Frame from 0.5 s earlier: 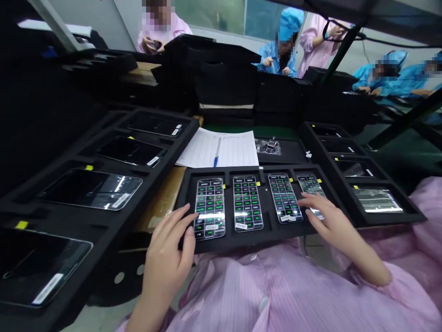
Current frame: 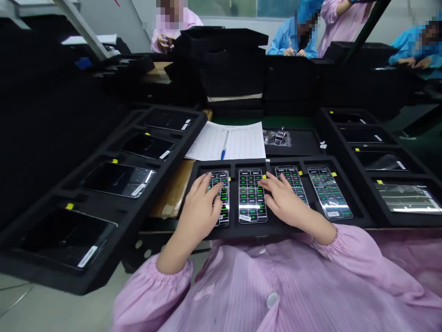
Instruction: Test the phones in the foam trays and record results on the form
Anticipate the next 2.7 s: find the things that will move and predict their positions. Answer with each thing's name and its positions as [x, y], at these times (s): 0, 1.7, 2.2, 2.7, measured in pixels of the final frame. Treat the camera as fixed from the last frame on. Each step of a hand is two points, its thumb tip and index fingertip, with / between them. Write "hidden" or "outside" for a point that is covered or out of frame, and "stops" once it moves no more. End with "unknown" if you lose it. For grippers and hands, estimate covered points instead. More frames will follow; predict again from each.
smartphone with yellow tag: [329, 193] [348, 189] [339, 190] [332, 191]
left hand: [217, 194]/[223, 184] [218, 164]/[216, 165] unknown
right hand: [267, 194]/[257, 185] [345, 171]/[345, 161] unknown

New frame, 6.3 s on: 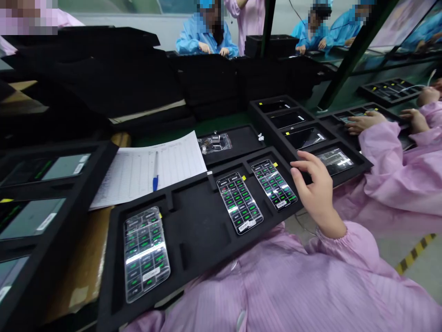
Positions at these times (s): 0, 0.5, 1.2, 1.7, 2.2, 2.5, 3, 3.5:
smartphone with yellow tag: hidden [170, 231] [203, 217] stops
right hand: [295, 169]/[290, 167] [288, 178]/[283, 176] [262, 225]/[254, 197] [253, 204]/[250, 182] [270, 232]/[256, 223] [266, 237]/[254, 225] [317, 203]/[296, 195] [305, 203]/[293, 197]

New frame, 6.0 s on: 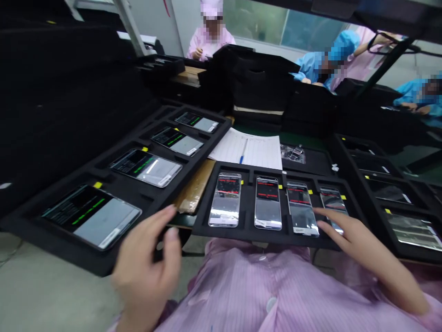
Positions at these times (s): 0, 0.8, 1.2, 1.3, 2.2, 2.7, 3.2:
left hand: [188, 230]/[194, 210] [239, 210]/[243, 198] [250, 210]/[253, 199] [269, 214]/[272, 202] [255, 233]/[275, 216] [210, 235]/[219, 221] [212, 235]/[222, 222]
right hand: [320, 223]/[313, 211] [343, 216]/[336, 212] [314, 218]/[310, 210] [313, 218]/[310, 209] [375, 247]/[350, 234] [364, 247]/[349, 231] [363, 235]/[357, 215]

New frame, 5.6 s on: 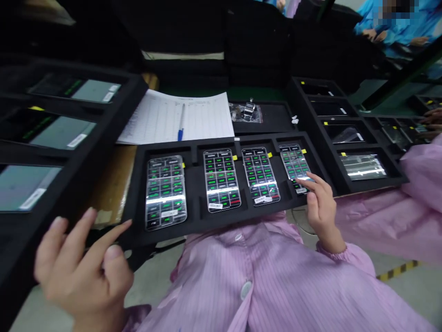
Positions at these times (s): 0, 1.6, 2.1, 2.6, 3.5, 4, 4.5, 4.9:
black foam tray: [38, 161] [38, 161] [38, 161] [38, 161] outside [130, 176] [230, 180] [230, 184]
smartphone with yellow tag: outside outside outside outside outside [11, 247] [126, 197] [135, 202]
smartphone with yellow tag: [21, 187] [21, 187] [21, 187] [21, 187] outside [103, 187] [205, 182] [202, 189]
smartphone with yellow tag: [50, 130] [50, 130] [50, 130] [50, 130] outside [161, 157] [253, 172] [253, 174]
smartphone with yellow tag: [77, 89] [77, 89] [77, 89] [77, 89] [25, 84] [195, 131] [297, 160] [297, 163]
left hand: [123, 249]/[119, 221] [57, 273]/[41, 241] outside outside outside unknown
right hand: [307, 194]/[297, 181] [235, 203]/[220, 195] outside unknown

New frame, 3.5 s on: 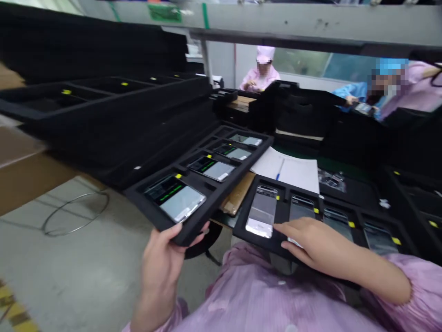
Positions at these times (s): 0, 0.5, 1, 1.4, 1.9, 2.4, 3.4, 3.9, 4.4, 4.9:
black foam tray: [219, 161] [263, 190] [316, 223] [324, 226] stops
smartphone with yellow tag: [174, 196] [218, 198] [255, 200] [257, 205] [254, 209] [269, 206] [263, 178] [263, 207] stops
smartphone with yellow tag: [211, 167] [252, 189] [300, 215] [306, 218] [306, 218] [306, 218] [306, 218] [309, 217] [343, 205] [326, 199]
smartphone with yellow tag: [231, 151] [279, 187] [337, 229] [341, 229] stops
smartphone with yellow tag: [246, 139] [305, 180] [395, 242] stops
small metal test plug: hidden hidden hidden hidden hidden hidden [330, 246] [361, 237] [347, 248] [359, 257]
right hand: [287, 245]/[275, 240] [428, 284]/[360, 234] [416, 289]/[388, 300] [384, 268]/[369, 275] [342, 262]/[334, 274] [325, 257]/[320, 260] [339, 251]/[345, 271] [367, 240]/[363, 256] [351, 259]/[337, 255] [372, 255]/[358, 274]

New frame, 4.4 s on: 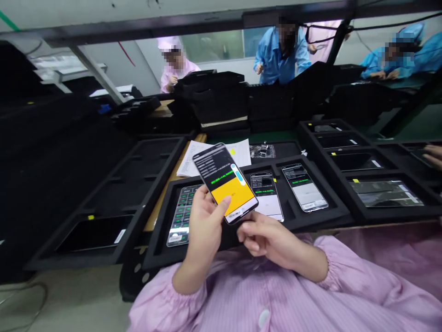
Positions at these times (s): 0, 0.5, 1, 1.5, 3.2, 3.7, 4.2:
smartphone with yellow tag: [225, 183] [201, 186] [228, 206] [228, 206] hidden hidden hidden
smartphone with yellow tag: [267, 196] [267, 196] [268, 195] [267, 181] [288, 193] hidden hidden
smartphone with yellow tag: [304, 186] [304, 186] [304, 186] [304, 186] hidden hidden [317, 169]
small metal test plug: [247, 218] [256, 220] [300, 191] [277, 219] hidden hidden hidden
left hand: [232, 194]/[218, 183] [217, 194]/[201, 179] [271, 204]/[257, 183] [277, 188]/[262, 173] unknown
right hand: [243, 228]/[245, 227] [258, 215]/[264, 234] [302, 187]/[303, 208] [282, 222]/[276, 223] [359, 184]/[343, 202] unknown

